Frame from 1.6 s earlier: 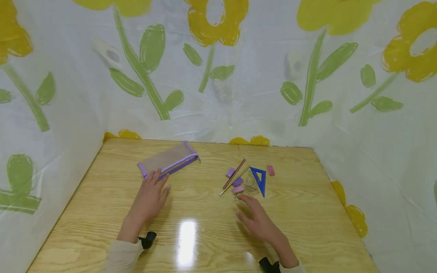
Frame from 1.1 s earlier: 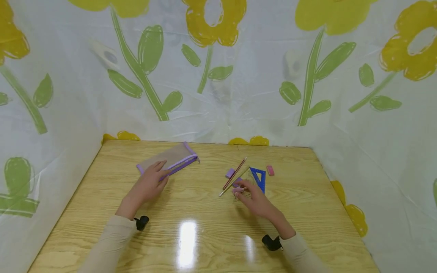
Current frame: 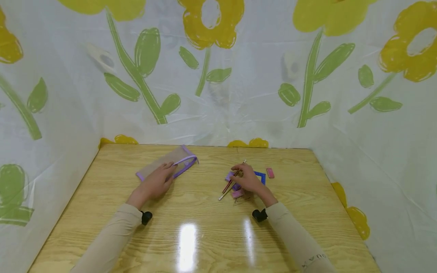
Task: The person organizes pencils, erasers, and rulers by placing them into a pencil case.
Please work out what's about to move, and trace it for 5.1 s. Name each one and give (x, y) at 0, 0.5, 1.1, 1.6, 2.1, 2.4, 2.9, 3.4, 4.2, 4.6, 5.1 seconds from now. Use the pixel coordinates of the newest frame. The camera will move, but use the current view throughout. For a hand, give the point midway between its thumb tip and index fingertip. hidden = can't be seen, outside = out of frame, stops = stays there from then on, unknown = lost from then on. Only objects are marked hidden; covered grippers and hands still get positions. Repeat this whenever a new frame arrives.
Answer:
mesh pencil case with purple trim: (168, 165) (174, 168) (172, 168) (173, 169) (174, 169) (174, 170) (175, 171) (179, 172) (187, 174) (189, 176) (190, 177)
light purple eraser: (229, 177) (229, 176) (229, 176) (228, 175) (229, 173) (229, 172) (228, 171) (223, 169) (207, 162) (202, 160) (200, 160)
left hand: (173, 172) (170, 165) (165, 163) (165, 163) (166, 163) (165, 164) (167, 165) (171, 166) (179, 168) (182, 169) (183, 171)
right hand: (229, 173) (227, 176) (226, 178) (225, 176) (226, 175) (226, 174) (225, 172) (218, 171) (203, 163) (198, 162) (196, 161)

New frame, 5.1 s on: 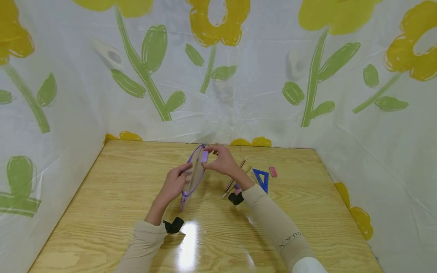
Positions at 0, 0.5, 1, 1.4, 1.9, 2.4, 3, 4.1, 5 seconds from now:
light purple eraser: (204, 156) (204, 156) (198, 169) (199, 169) (198, 169) (197, 169) (192, 168) stops
left hand: (187, 167) (188, 167) (189, 167) (189, 167) (188, 167) (186, 167) (181, 166) stops
right hand: (200, 158) (200, 157) (202, 156) (209, 157) (217, 163) (230, 167) (238, 165) (233, 169) (236, 164)

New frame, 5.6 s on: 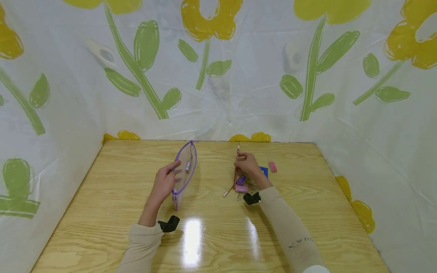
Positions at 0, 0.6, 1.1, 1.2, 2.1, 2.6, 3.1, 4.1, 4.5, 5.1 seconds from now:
red striped pencil: (236, 167) (233, 165) (228, 163) (227, 161) (208, 152) (193, 161) (189, 164) (188, 166) (186, 168) (188, 174)
right hand: (235, 160) (233, 157) (228, 154) (228, 153) (210, 143) (192, 154) (189, 158) (187, 159) (188, 158) (196, 156)

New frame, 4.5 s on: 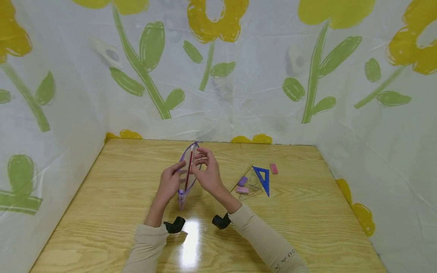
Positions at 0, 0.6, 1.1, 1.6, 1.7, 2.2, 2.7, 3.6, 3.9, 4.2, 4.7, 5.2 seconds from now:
yellow pencil: (239, 180) (239, 180) (239, 180) (239, 180) (239, 180) (239, 180) (238, 175) (233, 174) (230, 171) stops
right hand: (192, 158) (199, 156) (211, 160) (225, 162) (230, 163) (248, 165) (251, 167) (238, 163) (231, 165) (224, 168) stops

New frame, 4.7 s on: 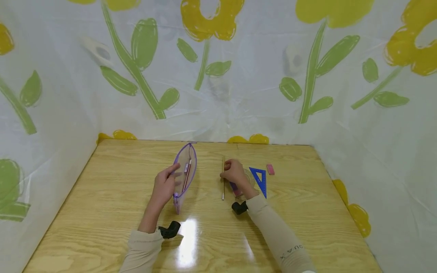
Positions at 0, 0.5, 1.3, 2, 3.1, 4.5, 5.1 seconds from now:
yellow pencil: (223, 178) (222, 177) (216, 178) (212, 184) (190, 203) (174, 219) (174, 198)
right hand: (221, 170) (221, 168) (222, 164) (218, 168) (211, 167) (207, 160) (199, 158)

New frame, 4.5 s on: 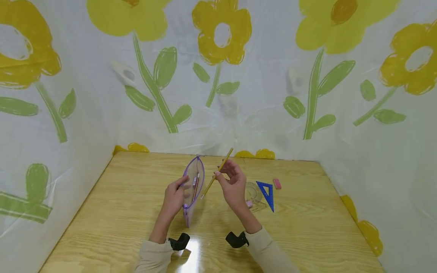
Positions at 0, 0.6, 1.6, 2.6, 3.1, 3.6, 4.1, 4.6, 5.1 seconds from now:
yellow pencil: (217, 173) (211, 171) (200, 176) (199, 178) (196, 182) (195, 185) stops
right hand: (217, 168) (210, 166) (198, 173) (198, 173) (197, 173) (201, 175) (214, 181) (223, 194) (237, 209)

